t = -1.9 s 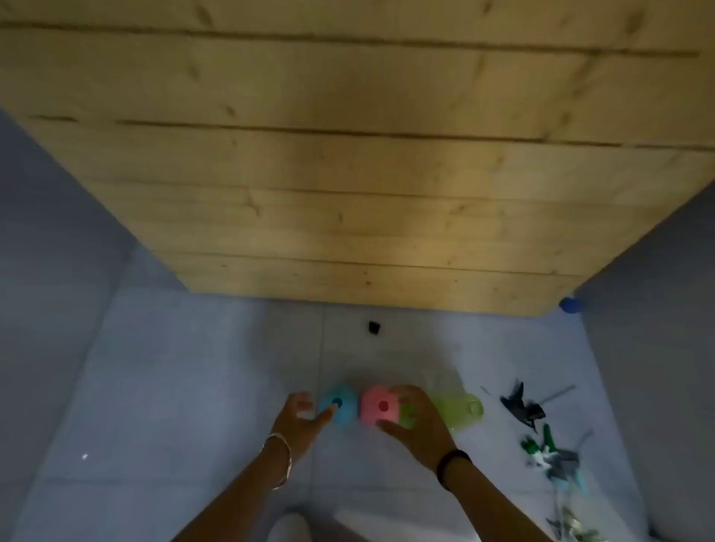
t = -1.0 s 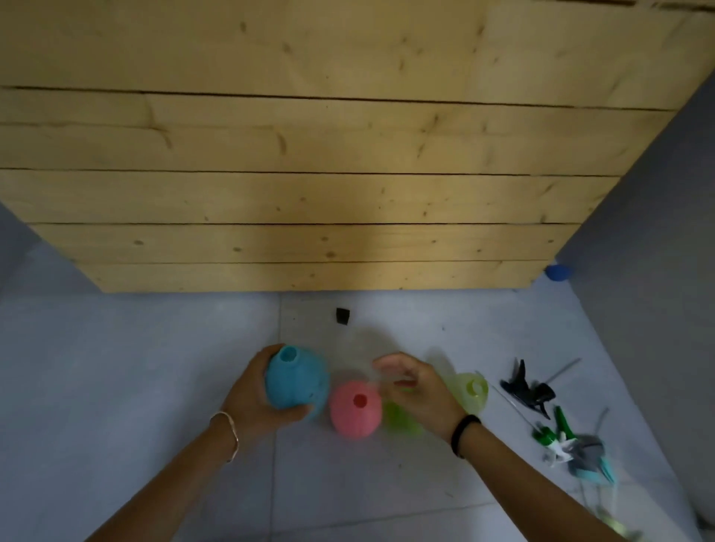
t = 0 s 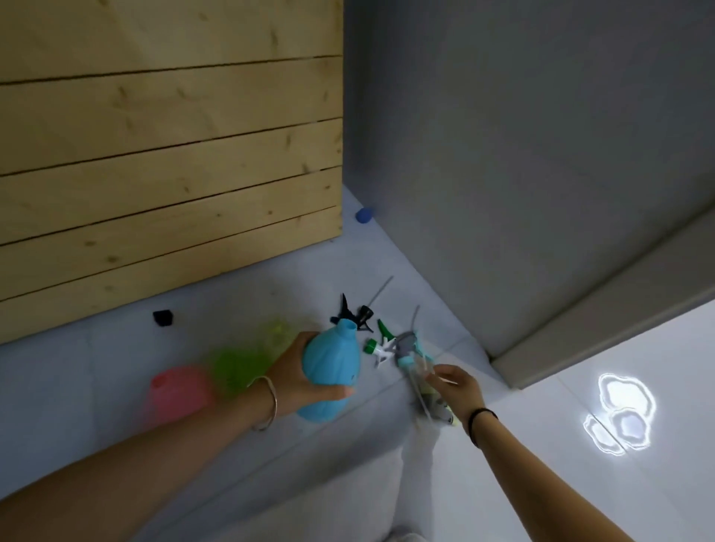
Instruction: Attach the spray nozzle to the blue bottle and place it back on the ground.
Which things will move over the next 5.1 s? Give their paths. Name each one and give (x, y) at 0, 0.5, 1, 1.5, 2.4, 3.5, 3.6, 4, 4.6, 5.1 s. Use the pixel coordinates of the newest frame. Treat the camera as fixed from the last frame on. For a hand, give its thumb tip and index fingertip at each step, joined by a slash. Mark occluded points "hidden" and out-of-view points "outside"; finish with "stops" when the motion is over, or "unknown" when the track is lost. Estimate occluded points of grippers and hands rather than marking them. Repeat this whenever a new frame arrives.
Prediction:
blue plastic bottle: (330, 371) (346, 376) (280, 328) (64, 453) outside outside outside hidden hidden hidden
grey and blue spray nozzle: (409, 349) (405, 346) (422, 191) outside (192, 139) (248, 114) (265, 105) (277, 127) (215, 64) hidden
left hand: (351, 391)/(331, 338) (362, 391)/(344, 356) (308, 356)/(295, 311) (110, 529)/(115, 350) (12, 439)/(17, 242) outside/(111, 287) outside/(104, 266) unknown
right hand: (421, 373)/(429, 375) (396, 355)/(401, 357) (408, 208)/(403, 205) unknown

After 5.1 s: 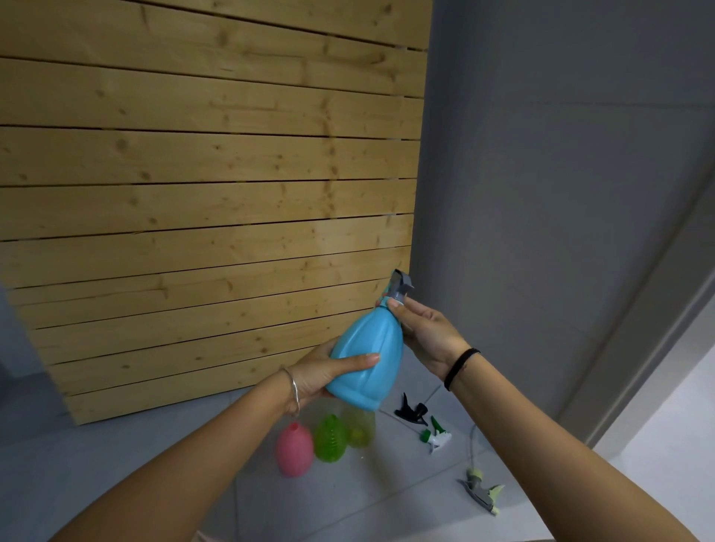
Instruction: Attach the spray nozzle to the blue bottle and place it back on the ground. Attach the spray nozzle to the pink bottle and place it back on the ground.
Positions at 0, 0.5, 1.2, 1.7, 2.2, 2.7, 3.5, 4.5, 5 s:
blue plastic bottle: (368, 359) (350, 366) (278, 410) (242, 449) (257, 465) stops
grey and blue spray nozzle: (397, 287) (361, 289) (262, 358) (235, 410) (252, 427) (251, 428) (246, 415) stops
pink plastic bottle: (294, 449) (294, 449) (294, 449) (294, 449) (291, 446) (292, 446) (343, 382) (377, 355) (376, 351)
left hand: (383, 363)/(377, 346) (342, 318)/(360, 328) (265, 341)/(268, 340) (237, 397)/(237, 393) (254, 414)/(255, 409) (251, 413)/(249, 411) (340, 372)/(324, 344) (390, 365)/(376, 343) (392, 361)/(373, 337)
right hand: (386, 303)/(375, 300) (353, 313)/(347, 302) (264, 384)/(258, 370) (287, 423)/(289, 406) (290, 433)/(291, 424) (290, 431)/(290, 426) (352, 355)/(353, 350) (411, 397)/(418, 391) (402, 411)/(407, 414)

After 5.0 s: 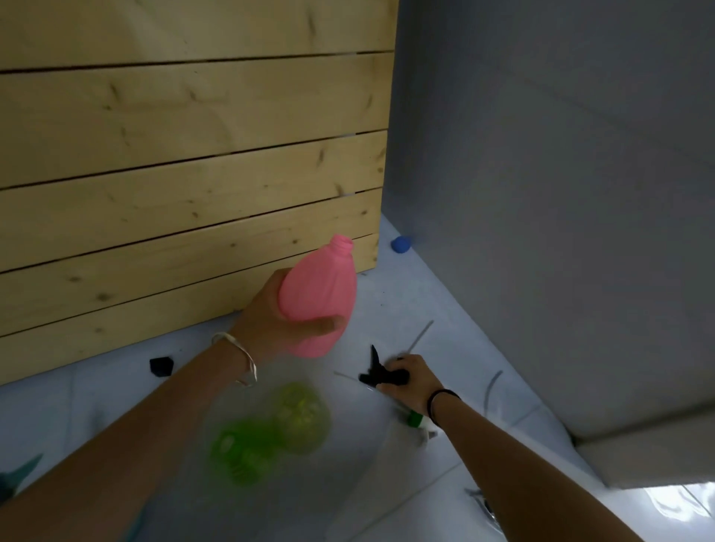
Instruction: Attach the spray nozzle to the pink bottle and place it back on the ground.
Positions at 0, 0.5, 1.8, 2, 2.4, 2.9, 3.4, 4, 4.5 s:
black spray nozzle: (383, 373) (407, 307) hidden hidden hidden hidden hidden hidden hidden
left hand: (350, 329)/(312, 268) (346, 345)/(316, 274) unknown
right hand: (375, 383)/(384, 382) (406, 335)/(413, 313) unknown

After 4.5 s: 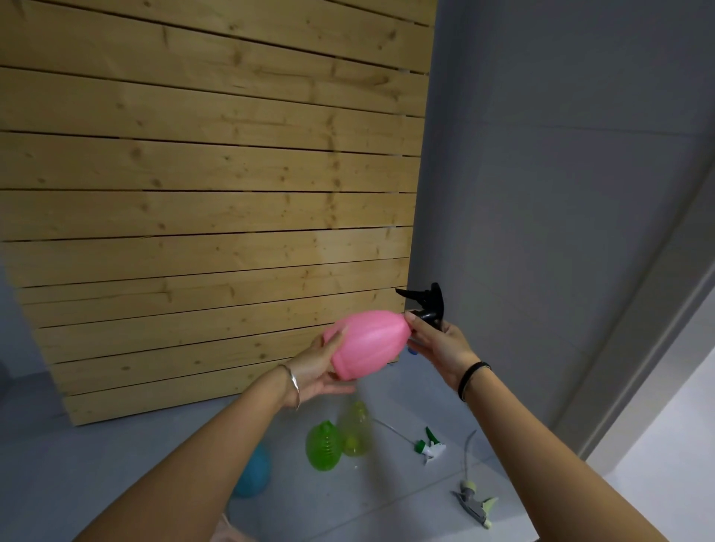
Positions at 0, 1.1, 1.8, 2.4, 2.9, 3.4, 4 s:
pink plastic bottle: (366, 343) (355, 348) (319, 329) (286, 368) (287, 438) (285, 450) (286, 451)
black spray nozzle: (426, 304) (409, 300) (378, 298) (309, 321) (289, 399) (283, 414) (285, 415)
left hand: (352, 330)/(346, 329) (338, 314)/(348, 336) (306, 316)/(290, 309) (247, 359)/(253, 372) (248, 419)/(241, 433) (252, 427)/(253, 438) (252, 426)/(251, 437)
right hand: (406, 315)/(400, 315) (394, 316)/(388, 310) (357, 307)/(357, 311) (310, 319)/(297, 329) (289, 401)/(287, 416) (283, 420)/(281, 424) (284, 422)/(281, 423)

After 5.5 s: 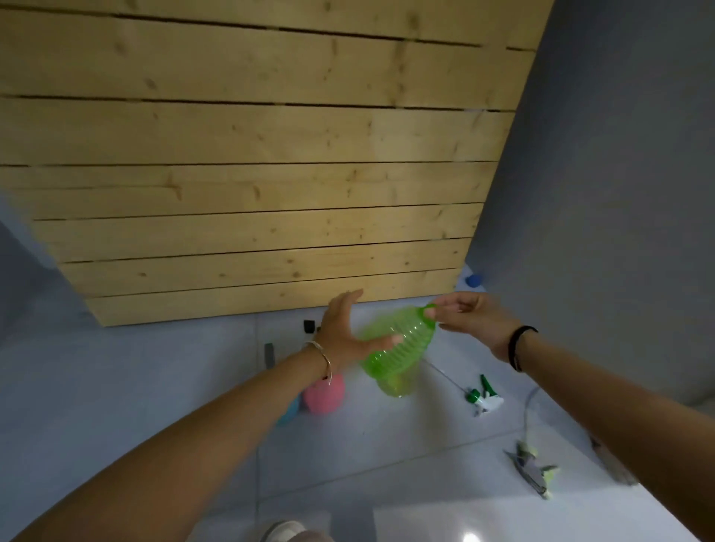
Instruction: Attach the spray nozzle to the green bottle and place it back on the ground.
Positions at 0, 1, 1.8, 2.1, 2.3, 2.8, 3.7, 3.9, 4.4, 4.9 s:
green ribbed bottle: (397, 343) (445, 385) (456, 368) (471, 324) (449, 306) (373, 319) (421, 323) (429, 312) (454, 313) (470, 309)
white and green spray nozzle: (485, 398) (487, 397) (522, 391) (576, 337) (591, 300) (615, 262) (525, 266) (544, 261) (561, 234) (559, 183)
left hand: (397, 339)/(364, 291) (471, 401)/(445, 375) (488, 390)/(457, 362) (511, 354)/(476, 317) (488, 336)/(445, 291) (393, 362)/(361, 305) (441, 368)/(418, 288) (452, 335)/(402, 263) (467, 291)/(447, 305) (518, 362)/(501, 303)
right hand: (427, 314)/(428, 308) (481, 395)/(499, 393) (516, 390)/(517, 397) (561, 342)/(562, 342) (570, 303)/(573, 312) (604, 259)/(578, 258) (487, 301)/(486, 273) (504, 298)/(496, 283) (532, 266)/(507, 261) (547, 221)/(505, 227)

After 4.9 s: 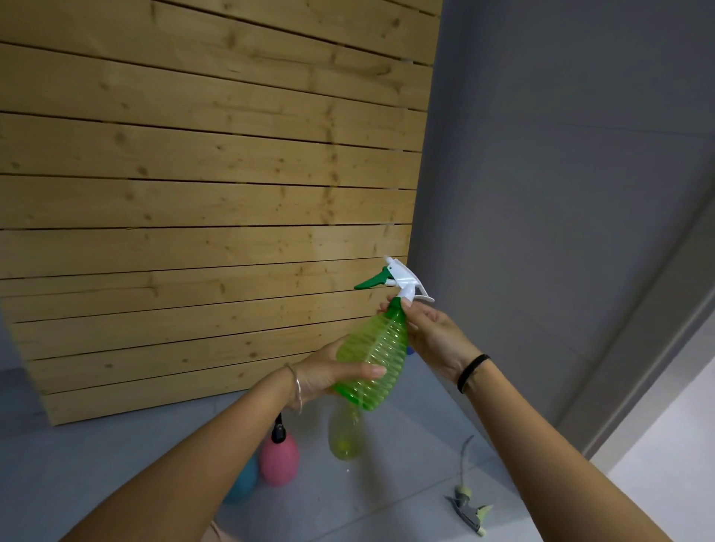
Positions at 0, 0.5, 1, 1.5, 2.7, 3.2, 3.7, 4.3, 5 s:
green ribbed bottle: (372, 355) (376, 340) (376, 334) (375, 336) (376, 342) (377, 329) (381, 337) (385, 330) (334, 355)
white and green spray nozzle: (400, 280) (403, 268) (405, 265) (421, 268) (420, 274) (426, 265) (408, 267) (415, 264) (356, 294)
left hand: (385, 374)/(385, 348) (393, 363)/(380, 326) (392, 359)/(382, 321) (391, 361)/(379, 319) (391, 363)/(382, 323) (367, 298)/(386, 312) (379, 313)/(394, 335) (394, 333)/(396, 335) (346, 376)/(330, 339)
right hand: (399, 299)/(381, 304) (401, 280)/(379, 277) (401, 277)/(380, 275) (403, 275)/(383, 274) (386, 285)/(388, 285) (398, 274)/(386, 275) (394, 277)/(381, 276) (400, 274)/(389, 275) (354, 287)/(341, 306)

